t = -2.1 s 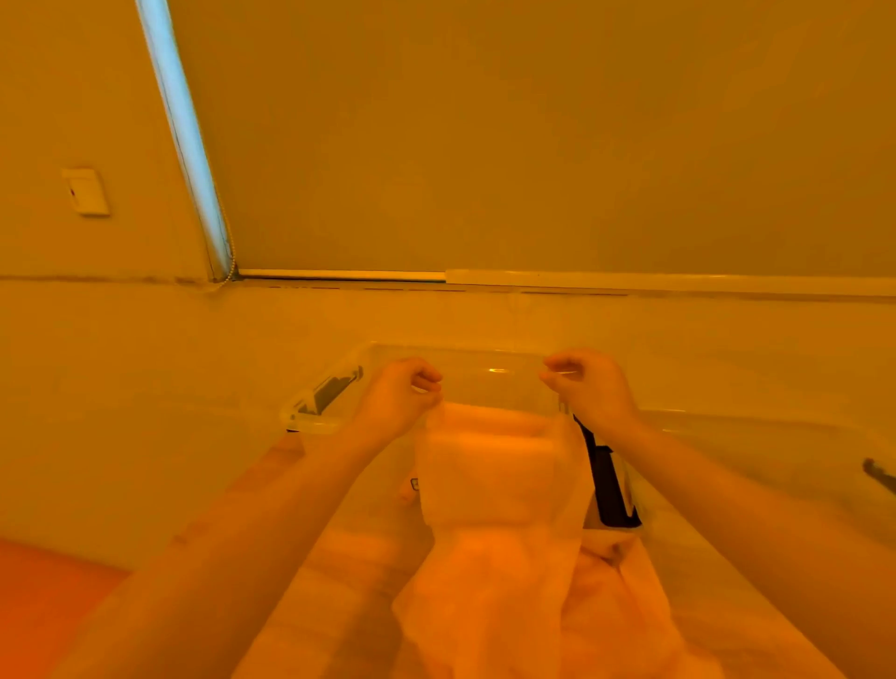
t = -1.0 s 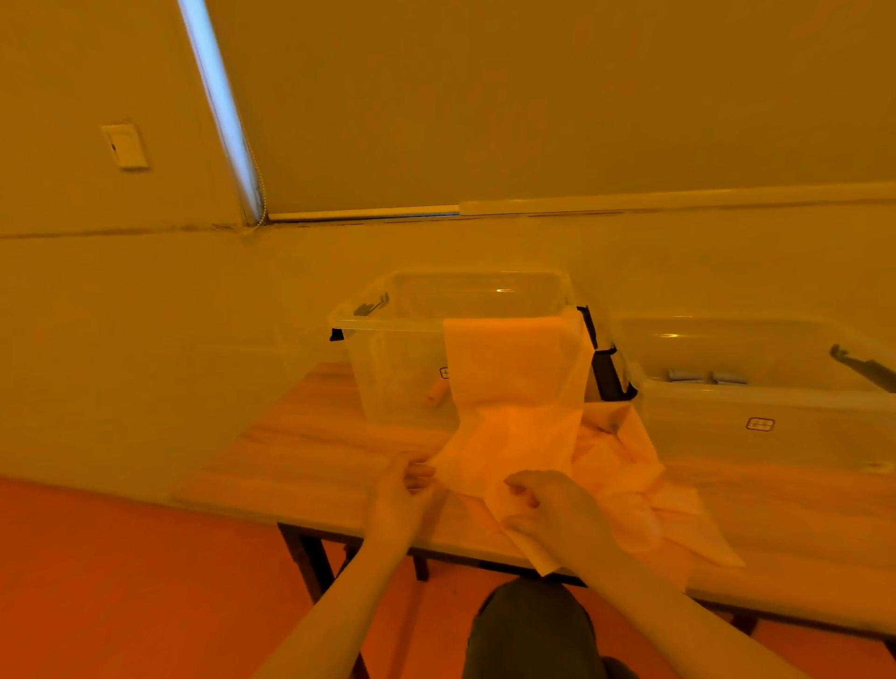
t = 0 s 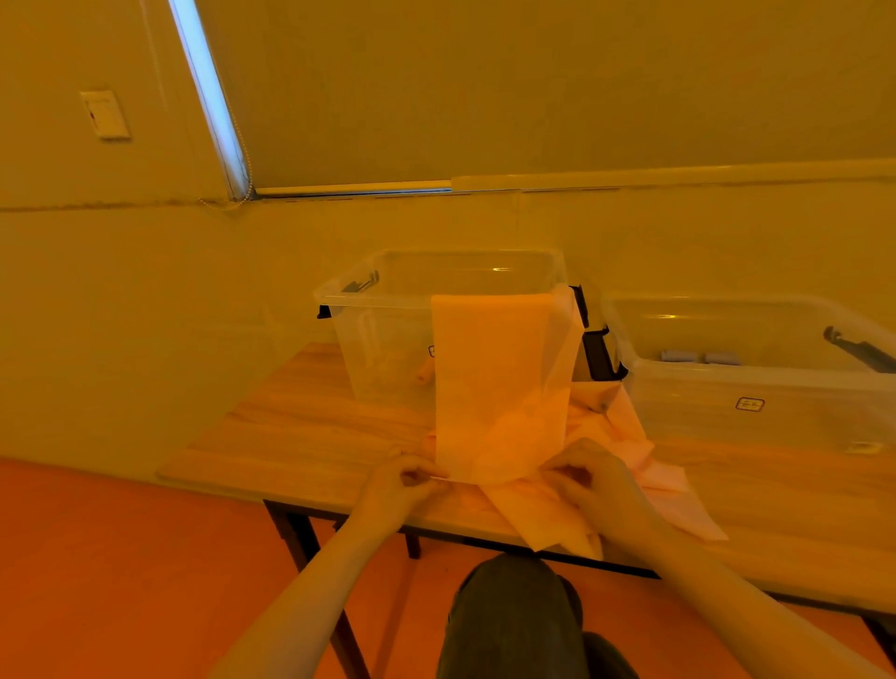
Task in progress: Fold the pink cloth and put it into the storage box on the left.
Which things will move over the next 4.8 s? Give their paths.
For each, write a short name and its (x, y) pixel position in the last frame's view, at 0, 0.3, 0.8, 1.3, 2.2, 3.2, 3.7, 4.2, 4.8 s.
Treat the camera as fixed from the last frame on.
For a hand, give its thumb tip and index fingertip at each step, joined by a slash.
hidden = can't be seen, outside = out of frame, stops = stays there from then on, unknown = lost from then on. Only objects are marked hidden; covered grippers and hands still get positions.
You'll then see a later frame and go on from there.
left hand: (443, 477)/(448, 474) (430, 464)/(434, 474) (437, 476)/(432, 485) (448, 488)/(435, 486) (435, 486)/(446, 485) (448, 494)/(451, 486) stops
right hand: (547, 474)/(538, 467) (539, 458)/(535, 463) (543, 479)/(546, 477) (553, 492)/(562, 466) (552, 506)/(551, 496) (562, 503)/(560, 484) (560, 502)/(554, 494) (555, 498)/(552, 503) (554, 509)/(555, 500)

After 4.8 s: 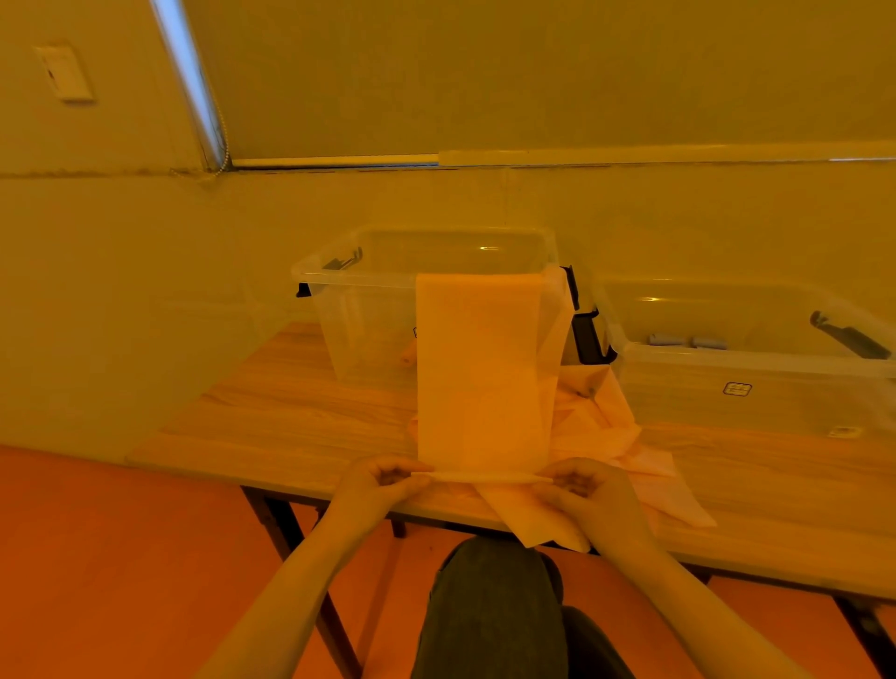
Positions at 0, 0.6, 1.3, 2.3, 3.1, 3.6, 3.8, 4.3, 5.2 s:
left hand: (429, 476)/(432, 467) (425, 466)/(428, 474) (421, 470)/(427, 464) (424, 466)/(427, 459) (425, 459)/(430, 452) (430, 451)/(435, 454) (431, 452)/(436, 455) (427, 456)/(417, 455) (425, 452)/(428, 451)
right hand: (536, 488)/(538, 479) (540, 475)/(542, 484) (540, 479)/(535, 471) (540, 473)/(542, 466) (533, 454)/(530, 456) (536, 466)/(533, 456) (534, 470)/(532, 463) (539, 462)/(537, 456) (540, 456)/(536, 454)

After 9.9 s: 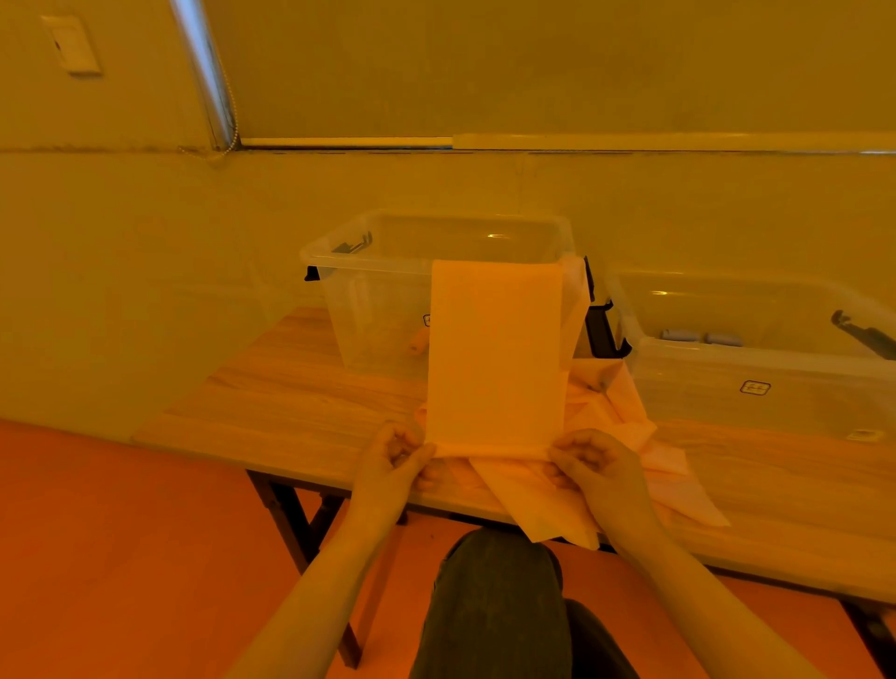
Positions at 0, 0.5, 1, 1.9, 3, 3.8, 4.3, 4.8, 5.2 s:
left hand: (431, 446)/(421, 448) (434, 450)/(435, 436) (434, 446)/(436, 443) (437, 448)/(444, 438) (438, 447)/(444, 439) (438, 451)/(442, 440) (447, 442)/(449, 433) (451, 450)/(454, 442) (452, 448)/(458, 442)

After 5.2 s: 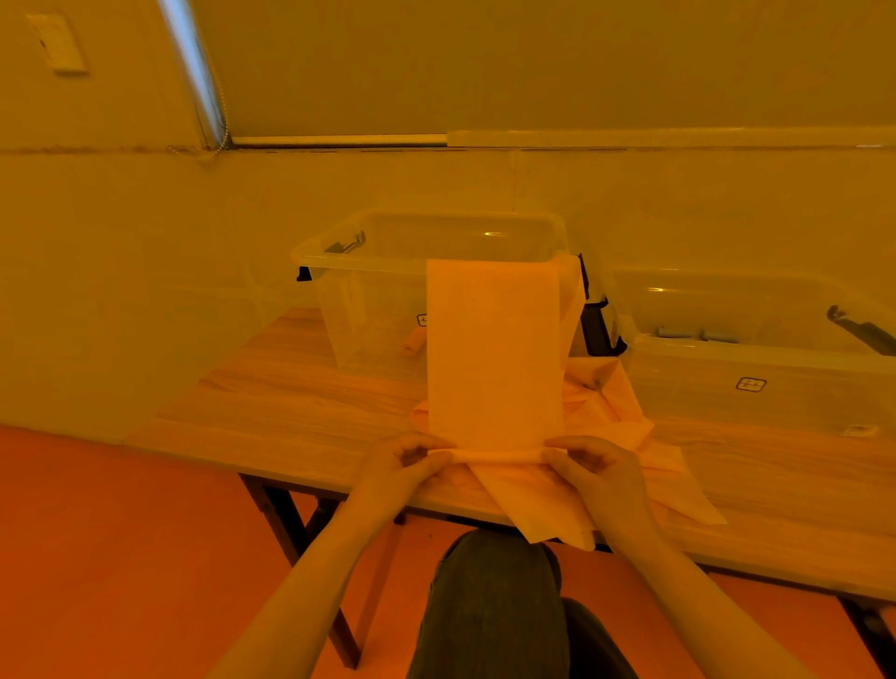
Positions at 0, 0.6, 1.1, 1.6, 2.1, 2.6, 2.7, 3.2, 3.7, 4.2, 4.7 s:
right hand: (549, 452)/(546, 441) (546, 457)/(546, 441) (545, 461)/(544, 441) (546, 466)/(544, 446) (542, 464)/(543, 446) (541, 462)/(541, 446) (542, 458)/(541, 448) (540, 459)/(540, 449) (539, 461)/(540, 448) (540, 470)/(539, 448) (538, 468)/(537, 444)

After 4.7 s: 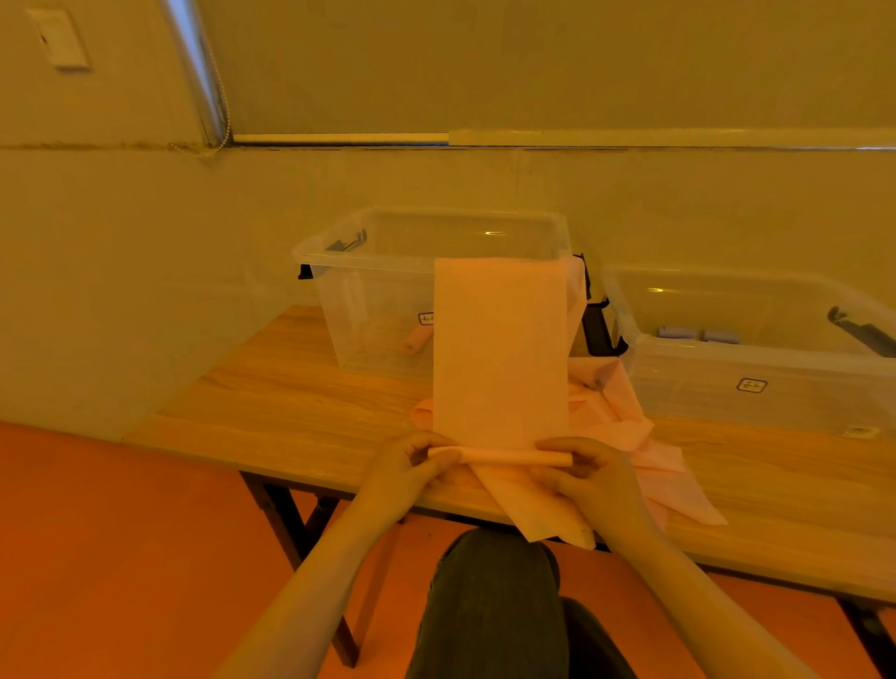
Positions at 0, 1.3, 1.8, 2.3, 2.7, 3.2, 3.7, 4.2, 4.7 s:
long pink cloth strip: (503, 361) (504, 431) (504, 428) (538, 376) (541, 410) (538, 433) (536, 426) (539, 429) (537, 434)
left hand: (454, 450)/(460, 448) (458, 452)/(462, 456) (457, 447)/(460, 431) (483, 340)/(488, 322) (487, 376)/(488, 353) (491, 405)/(491, 388) (487, 391)/(489, 378) (483, 383)/(486, 372) (486, 392)/(487, 372)
right hand: (538, 467)/(538, 443) (538, 470)/(544, 442) (543, 459)/(544, 433) (583, 351)/(587, 324) (583, 375)/(586, 357) (576, 402)/(575, 400) (583, 406)/(584, 392) (589, 386)/(598, 362) (589, 388)/(590, 378)

